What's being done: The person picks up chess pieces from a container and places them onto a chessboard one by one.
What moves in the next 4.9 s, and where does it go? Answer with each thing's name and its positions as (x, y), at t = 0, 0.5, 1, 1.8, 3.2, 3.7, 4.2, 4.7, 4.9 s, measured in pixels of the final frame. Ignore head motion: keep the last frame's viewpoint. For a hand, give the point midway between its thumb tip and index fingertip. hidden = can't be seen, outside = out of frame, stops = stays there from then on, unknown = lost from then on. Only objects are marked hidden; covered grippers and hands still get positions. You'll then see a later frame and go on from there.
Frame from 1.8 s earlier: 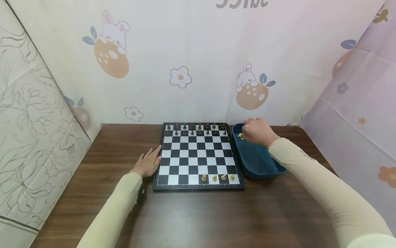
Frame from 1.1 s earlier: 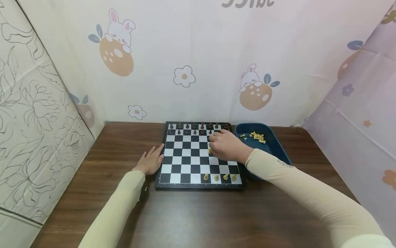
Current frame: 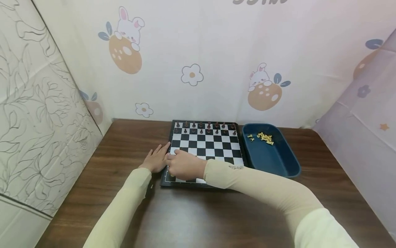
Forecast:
right hand: (178, 173) (175, 174) (172, 176) (227, 146) (269, 138) (267, 137) (266, 135) (266, 138) (265, 140)

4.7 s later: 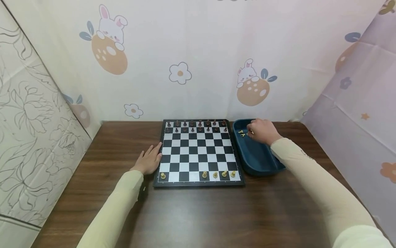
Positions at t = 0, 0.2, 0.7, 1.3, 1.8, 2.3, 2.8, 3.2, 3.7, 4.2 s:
gold chess pawn: (249, 133) (249, 136) (239, 144) (233, 162) (233, 166) stops
right hand: (256, 133) (255, 135) (245, 145) (239, 163) (238, 166) (238, 166) (244, 150) (249, 135) (253, 134) (253, 135)

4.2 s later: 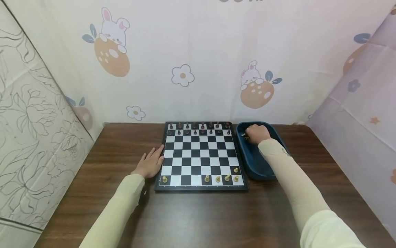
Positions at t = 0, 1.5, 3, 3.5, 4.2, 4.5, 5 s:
gold chess pawn: (246, 137) (252, 141) (225, 168) stops
right hand: (256, 138) (260, 142) (231, 167) (231, 170) (247, 140) (251, 133) (253, 134)

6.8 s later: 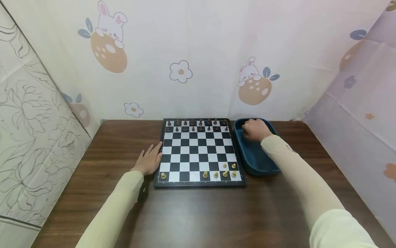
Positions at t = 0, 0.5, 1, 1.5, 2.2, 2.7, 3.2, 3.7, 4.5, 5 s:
gold chess pawn: (244, 133) (242, 135) (227, 146) (217, 161) (214, 166) stops
right hand: (254, 134) (250, 136) (235, 146) (222, 161) (220, 167) (226, 158) (245, 136) (260, 127) (265, 133) (266, 133)

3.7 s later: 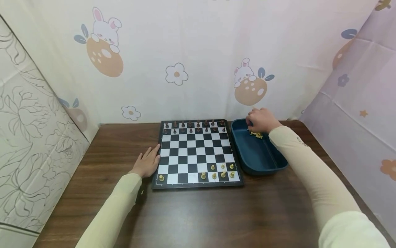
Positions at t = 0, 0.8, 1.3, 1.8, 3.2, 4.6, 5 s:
gold chess queen: hidden hidden hidden hidden (247, 131) (196, 165) (193, 174)
right hand: (257, 127) (262, 133) (263, 133) (264, 133) (254, 132) (201, 164) (196, 172)

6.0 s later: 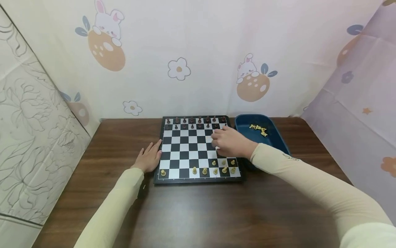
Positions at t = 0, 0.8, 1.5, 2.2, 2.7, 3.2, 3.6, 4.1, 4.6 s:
small gold chess piece: hidden hidden hidden hidden hidden (252, 128) (239, 130) (228, 133) (205, 145)
right hand: (223, 150) (265, 132) (270, 133) (269, 132) (268, 132) (260, 131) (247, 132) (235, 134) (211, 146)

